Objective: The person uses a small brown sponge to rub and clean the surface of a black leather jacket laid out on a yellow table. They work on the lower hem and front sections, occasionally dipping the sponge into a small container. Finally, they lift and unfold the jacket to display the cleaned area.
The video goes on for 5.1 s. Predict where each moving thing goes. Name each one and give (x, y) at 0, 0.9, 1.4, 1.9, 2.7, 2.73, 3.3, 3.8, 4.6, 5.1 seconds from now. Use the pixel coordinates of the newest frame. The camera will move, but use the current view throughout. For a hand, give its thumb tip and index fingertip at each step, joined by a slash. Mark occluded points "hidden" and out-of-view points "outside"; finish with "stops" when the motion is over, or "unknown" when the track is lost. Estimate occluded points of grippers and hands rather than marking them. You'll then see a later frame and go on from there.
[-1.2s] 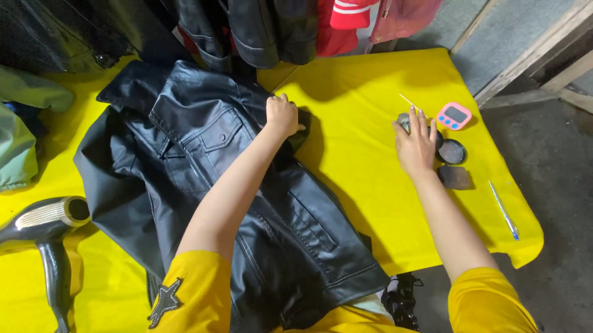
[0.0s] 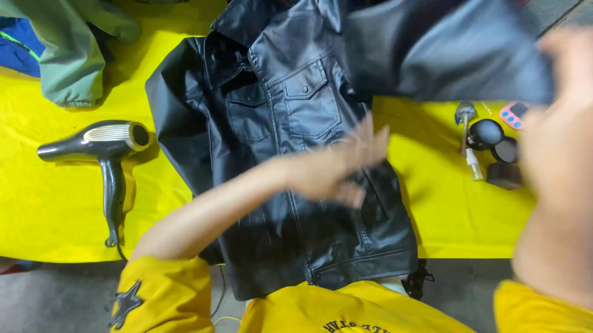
black leather jacket: hidden (281, 152) (281, 152) (308, 145) (321, 147) (322, 146) (317, 145) (320, 151) (319, 144) (322, 145)
left hand: (364, 192)/(362, 148) (237, 165)/(257, 150) (151, 75)/(134, 74) (210, 35)/(185, 49) (193, 63)/(177, 58) (190, 52)/(178, 51) (331, 63)/(326, 33) (328, 37)/(318, 15) (340, 208)/(330, 169) (353, 215)/(346, 201)

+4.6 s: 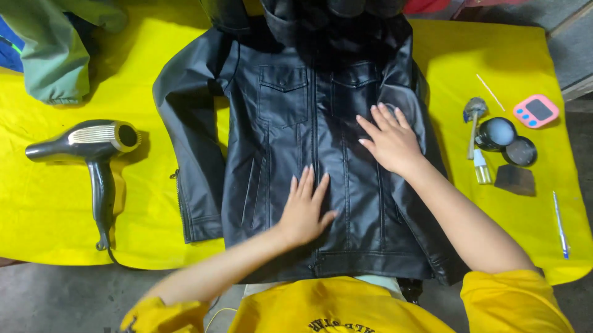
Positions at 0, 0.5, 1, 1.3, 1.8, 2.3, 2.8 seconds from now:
black leather jacket: (315, 143) (317, 146) (326, 146) (331, 150) (336, 154) stops
left hand: (335, 212)/(327, 171) (349, 220)/(342, 204) (359, 220)/(354, 213) (374, 223)/(371, 207) (366, 228)/(369, 217) (359, 243)/(360, 231) (323, 218)/(318, 196)
right hand: (361, 140)/(358, 116) (379, 82)/(387, 58) (440, 42)/(447, 34) (351, 66)/(360, 45) (388, 60)/(409, 42) (334, 108)/(341, 85) (326, 200)/(336, 168)

